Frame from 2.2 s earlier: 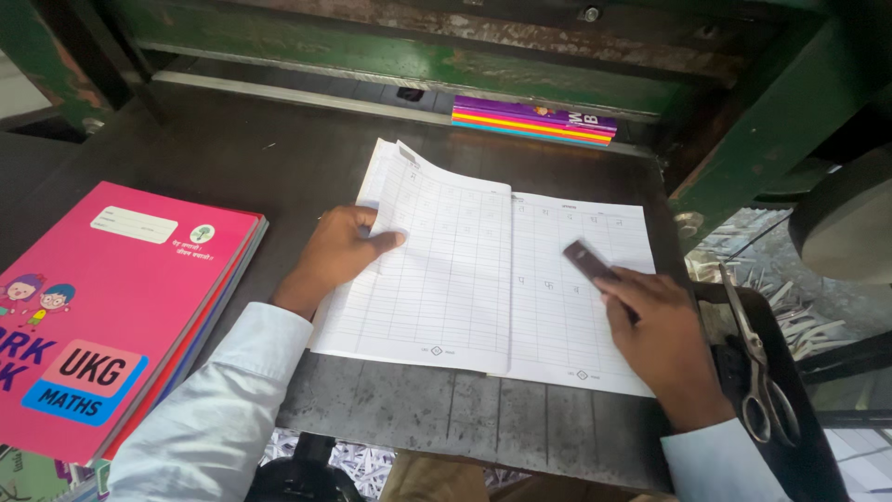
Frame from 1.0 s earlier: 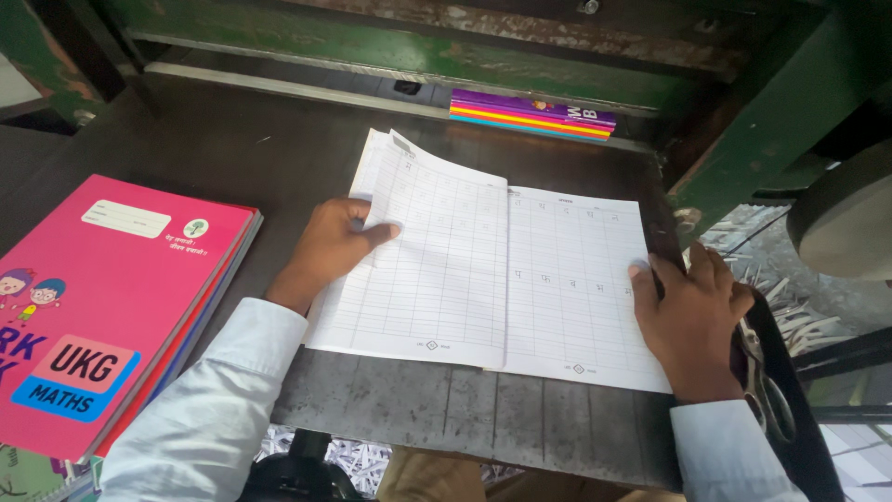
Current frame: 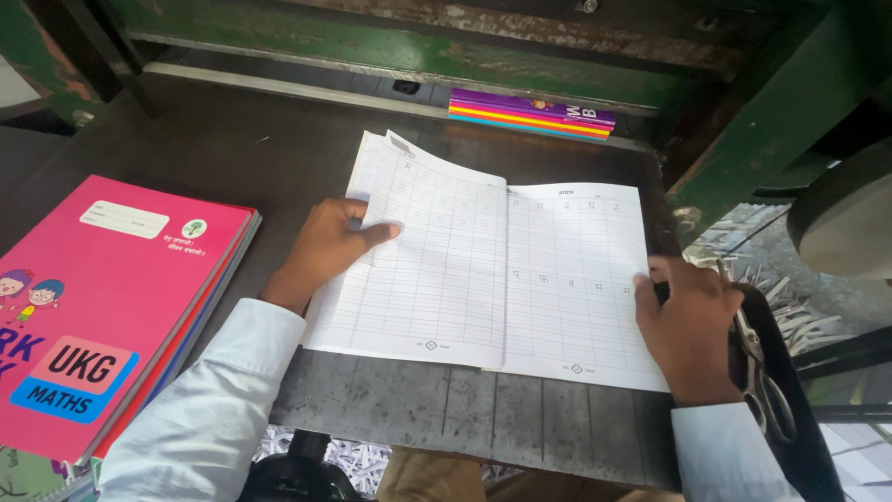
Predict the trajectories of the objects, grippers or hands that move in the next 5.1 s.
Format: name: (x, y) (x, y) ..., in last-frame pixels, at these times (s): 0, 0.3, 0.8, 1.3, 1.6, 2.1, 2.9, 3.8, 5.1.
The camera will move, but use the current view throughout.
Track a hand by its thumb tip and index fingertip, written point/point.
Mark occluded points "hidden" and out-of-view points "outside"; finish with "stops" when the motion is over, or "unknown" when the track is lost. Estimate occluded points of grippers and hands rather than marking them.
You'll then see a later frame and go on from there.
left hand: (394, 231)/(389, 225) (395, 230)/(389, 227) (396, 230)/(390, 226) (398, 231)/(390, 227) (398, 230)/(392, 222) (394, 228)/(390, 218) (386, 230)/(394, 184) (384, 231)/(388, 221) (396, 234)/(387, 227)
right hand: (642, 281)/(650, 267) (642, 279)/(657, 281) (643, 291)/(652, 309) (665, 251)/(653, 268) (654, 219)/(627, 225) (580, 199)/(544, 197) (482, 238)/(464, 235) (438, 273)/(441, 284) (552, 246)/(553, 244)

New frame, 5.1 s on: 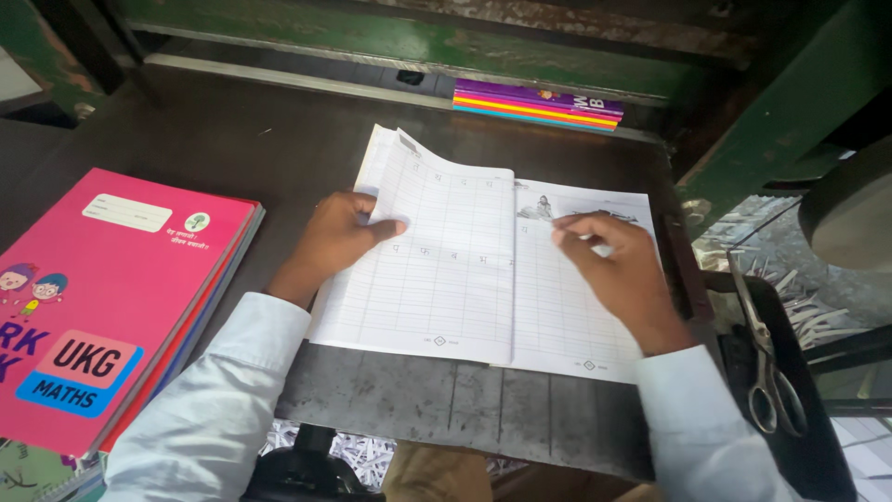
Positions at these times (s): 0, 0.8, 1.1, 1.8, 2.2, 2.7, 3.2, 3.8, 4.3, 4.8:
flat dark brown creasing bar: (682, 259) (678, 246) (679, 247) (712, 234) (572, 236) (536, 272) (533, 257) (531, 220) (530, 200) (528, 192)
right hand: (559, 239)/(560, 237) (671, 261)/(698, 248) (677, 278)/(696, 262) (708, 247)/(720, 228) (602, 268)/(591, 245) (562, 297)/(539, 274) (558, 282)/(535, 262) (554, 241)/(531, 230) (545, 218)/(532, 214) (543, 203)/(528, 195)

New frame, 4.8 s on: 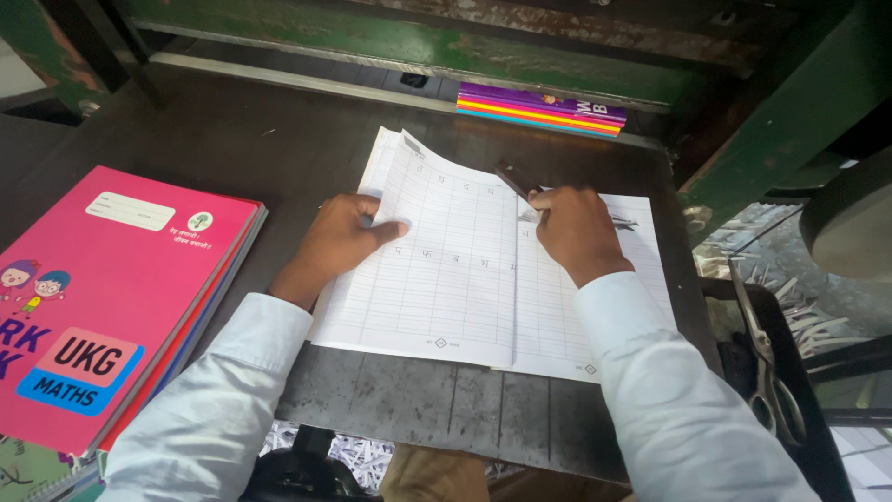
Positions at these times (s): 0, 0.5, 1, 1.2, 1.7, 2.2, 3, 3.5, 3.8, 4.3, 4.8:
flat dark brown creasing bar: (530, 197) (529, 189) (520, 211) (519, 224) (512, 260) (508, 300) (504, 369) (563, 307) (678, 253) stops
right hand: (545, 207)/(530, 199) (548, 210)/(529, 194) (543, 232)/(526, 218) (541, 246)/(524, 227) (535, 283)/(517, 262) (531, 319)/(508, 301) (549, 395)/(512, 371) (591, 340)/(568, 310) (680, 275)/(684, 249) (681, 280)/(689, 267) (642, 277)/(666, 267)

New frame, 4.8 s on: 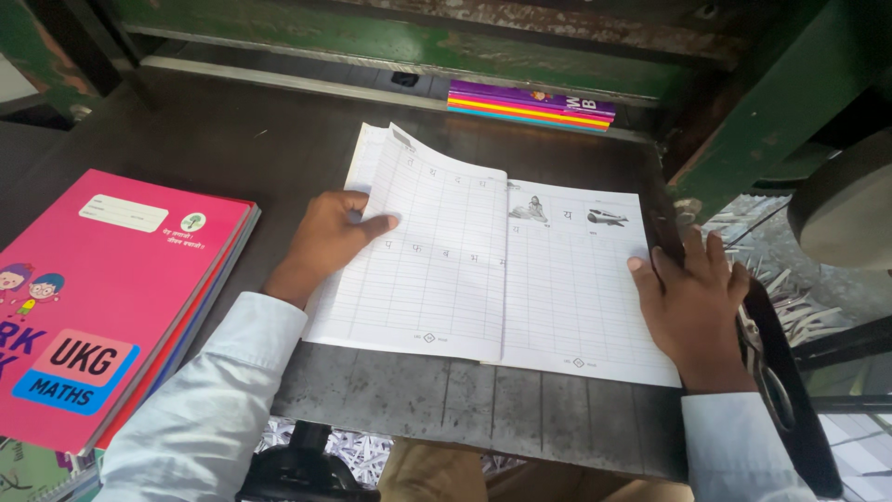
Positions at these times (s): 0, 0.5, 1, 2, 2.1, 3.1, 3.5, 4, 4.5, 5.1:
left hand: (393, 221)/(388, 215) (393, 221)/(387, 217) (392, 222)/(387, 216) (395, 222)/(392, 213) (394, 223)/(390, 216) (397, 222)/(390, 215) (399, 223)/(391, 214) (398, 225)/(392, 167) (388, 185)/(400, 225) (409, 231)/(398, 215)
right hand: (634, 270)/(658, 260) (633, 270)/(658, 243) (640, 270)/(674, 231) (650, 258)/(673, 228) (654, 257)/(677, 227) (594, 171)/(609, 113) (524, 174)/(536, 117) (461, 197)/(484, 137) (435, 227)/(489, 158) (441, 230)/(479, 167)

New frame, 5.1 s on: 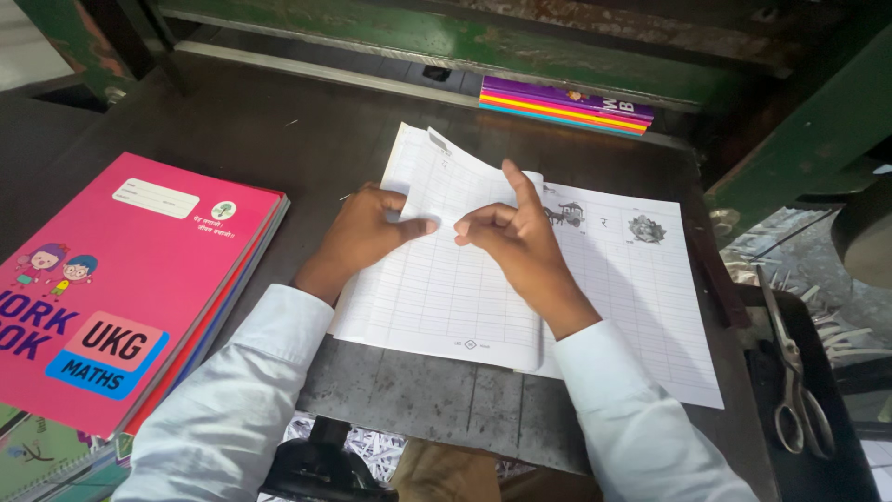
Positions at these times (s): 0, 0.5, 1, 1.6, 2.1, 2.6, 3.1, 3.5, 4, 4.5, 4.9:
flat dark brown creasing bar: (716, 275) (716, 275) (711, 248) (716, 251) (655, 229) (558, 254) (557, 255) (558, 255) (559, 244) (557, 221) (554, 206)
right hand: (468, 229)/(509, 167) (574, 218)/(600, 163) (684, 242)/(717, 206) (702, 270)/(714, 252) (646, 241)/(644, 208) (557, 275)/(537, 255) (564, 283)/(532, 260) (563, 282)/(533, 261) (564, 272)/(532, 249) (560, 243)/(531, 224) (559, 225)/(533, 209)

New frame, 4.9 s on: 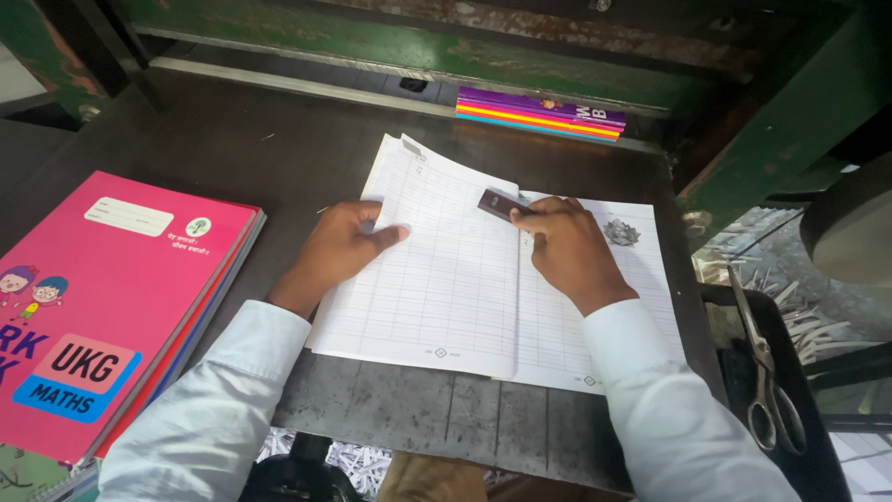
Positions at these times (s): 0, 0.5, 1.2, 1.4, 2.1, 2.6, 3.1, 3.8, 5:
flat dark brown creasing bar: (523, 215) (522, 201) (523, 194) (521, 202) (510, 255) (504, 294) (500, 326) (498, 367) (675, 253)
right hand: (539, 231)/(512, 216) (535, 210)/(517, 201) (531, 207)/(519, 197) (539, 221)/(516, 201) (534, 273)/(506, 252) (534, 315)/(497, 293) (534, 350)/(498, 326) (541, 403)/(492, 363) (683, 262)/(681, 233)

